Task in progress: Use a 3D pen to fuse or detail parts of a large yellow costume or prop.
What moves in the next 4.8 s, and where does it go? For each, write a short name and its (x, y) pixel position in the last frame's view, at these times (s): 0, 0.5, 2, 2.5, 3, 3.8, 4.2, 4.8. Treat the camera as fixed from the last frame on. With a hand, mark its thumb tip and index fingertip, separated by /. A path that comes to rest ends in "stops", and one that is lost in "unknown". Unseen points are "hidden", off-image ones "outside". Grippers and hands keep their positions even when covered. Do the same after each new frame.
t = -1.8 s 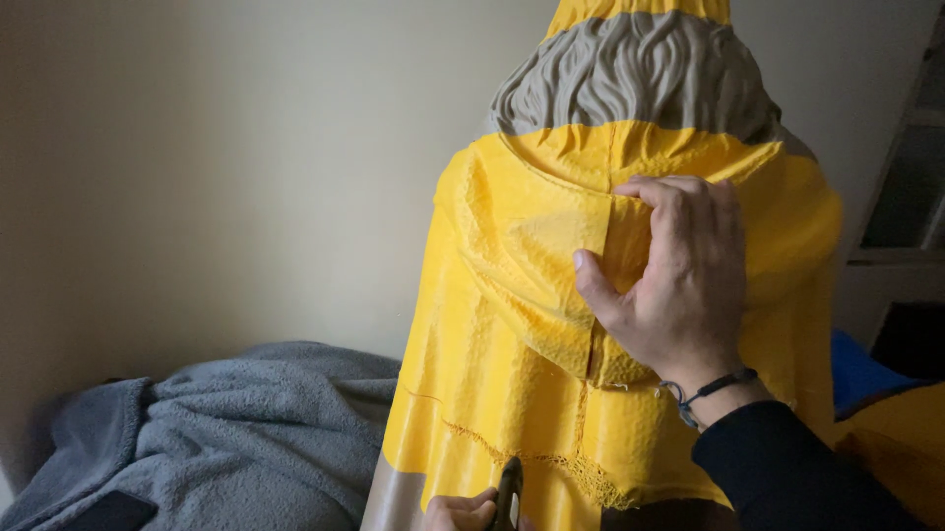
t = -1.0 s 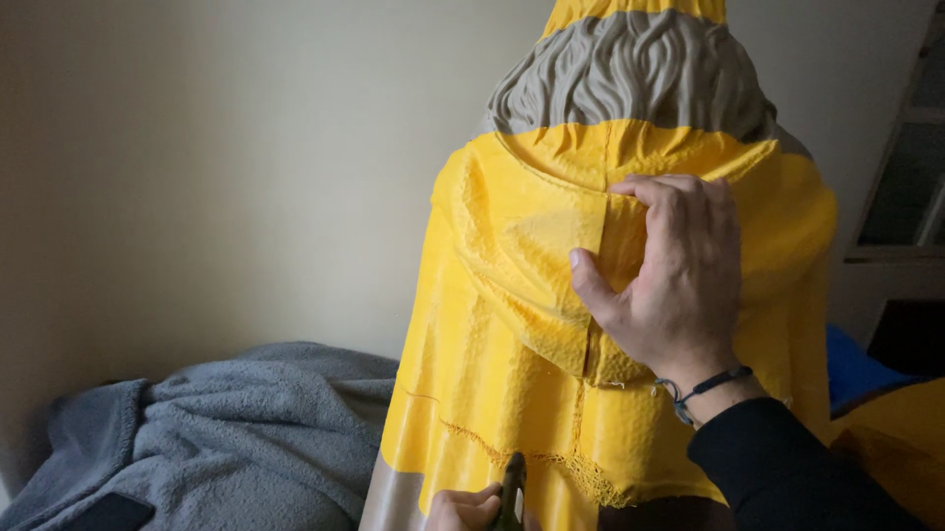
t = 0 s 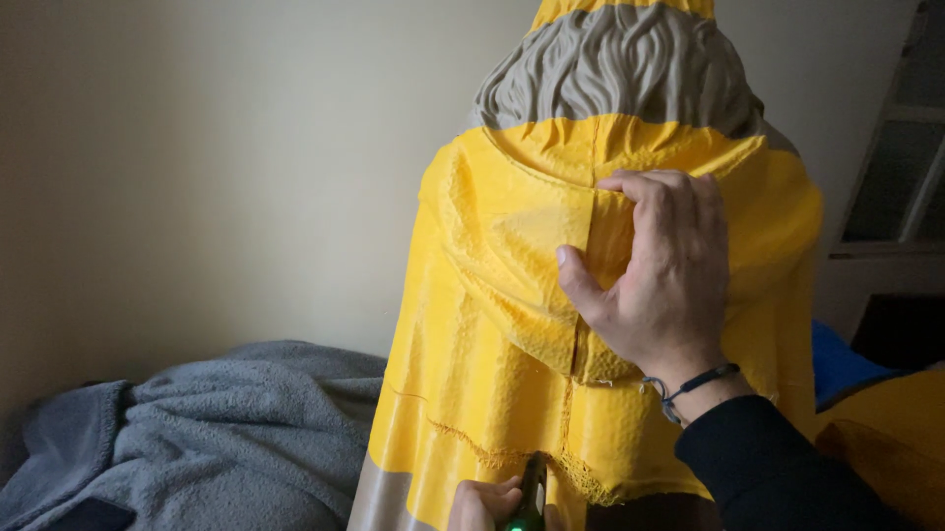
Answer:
left hand: (540, 495)/(505, 507) (547, 491)/(507, 504) (538, 478)/(516, 489) (547, 475)/(519, 488) (536, 488)/(525, 484) (554, 470)/(517, 487) (541, 476)/(517, 481) (537, 490)/(509, 505)

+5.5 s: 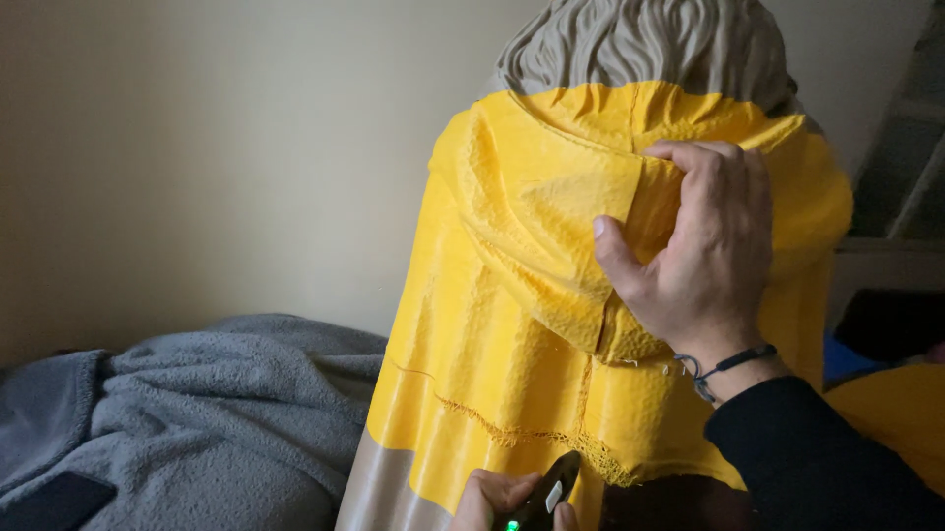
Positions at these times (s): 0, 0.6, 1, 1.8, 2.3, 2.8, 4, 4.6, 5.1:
black and white 3D pen with green light: (542, 499) (544, 503) (539, 501) (532, 498) (531, 498) (521, 496) (523, 496) (538, 496) (553, 494)
left hand: (551, 487)/(518, 498) (554, 496)/(528, 508) (553, 490)/(515, 502) (532, 490)/(503, 492) (545, 489)/(513, 499) (535, 489)/(499, 503) (538, 490)/(505, 502) (549, 486)/(520, 497) (562, 483)/(539, 491)

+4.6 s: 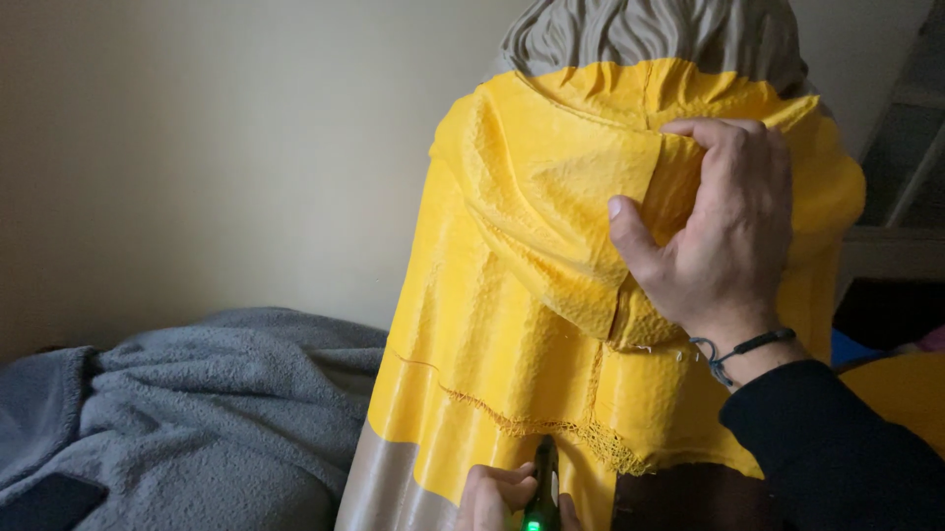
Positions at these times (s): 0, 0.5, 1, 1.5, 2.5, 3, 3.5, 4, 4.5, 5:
black and white 3D pen with green light: (540, 493) (555, 491) (558, 492) (570, 496) (573, 499) (561, 494) (549, 490) stops
left hand: (551, 482)/(522, 494) (565, 480)/(541, 488) (550, 473)/(530, 492) (550, 491)/(529, 494) (570, 489)/(542, 508) (565, 480)/(535, 494) (561, 505)/(527, 516) (560, 474)/(525, 483) stops

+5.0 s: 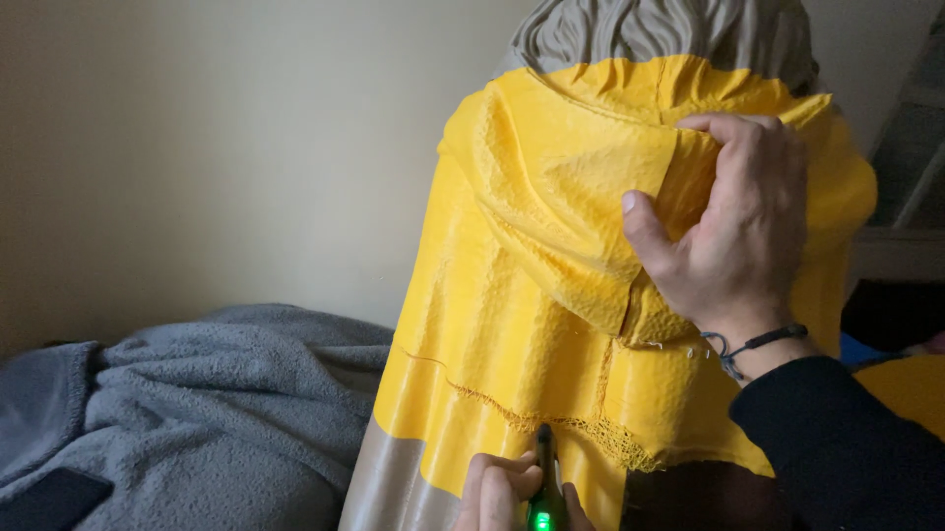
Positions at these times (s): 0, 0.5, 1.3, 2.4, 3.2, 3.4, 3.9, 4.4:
black and white 3D pen with green light: (545, 487) (531, 488) (529, 490) (547, 491) (563, 490) (571, 491) (541, 485) (551, 494)
left hand: (559, 474)/(527, 489) (539, 474)/(511, 492) (542, 482)/(510, 497) (561, 482)/(530, 493) (577, 480)/(548, 490) (583, 474)/(550, 489) (566, 470)/(530, 477) (565, 469)/(534, 485)

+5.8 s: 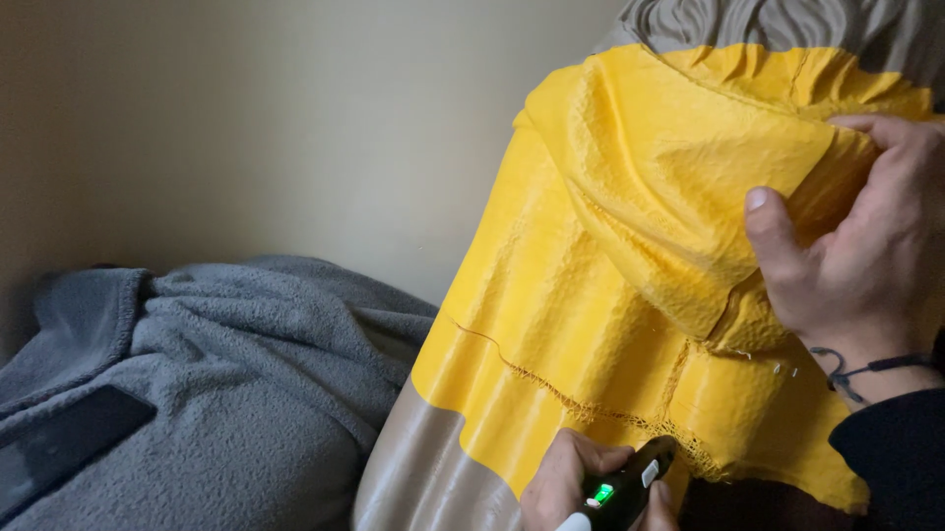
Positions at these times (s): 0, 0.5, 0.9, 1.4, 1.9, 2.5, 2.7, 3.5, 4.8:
black and white 3D pen with green light: hidden hidden hidden (625, 489) (612, 489) (595, 488) (595, 488) (617, 490) hidden

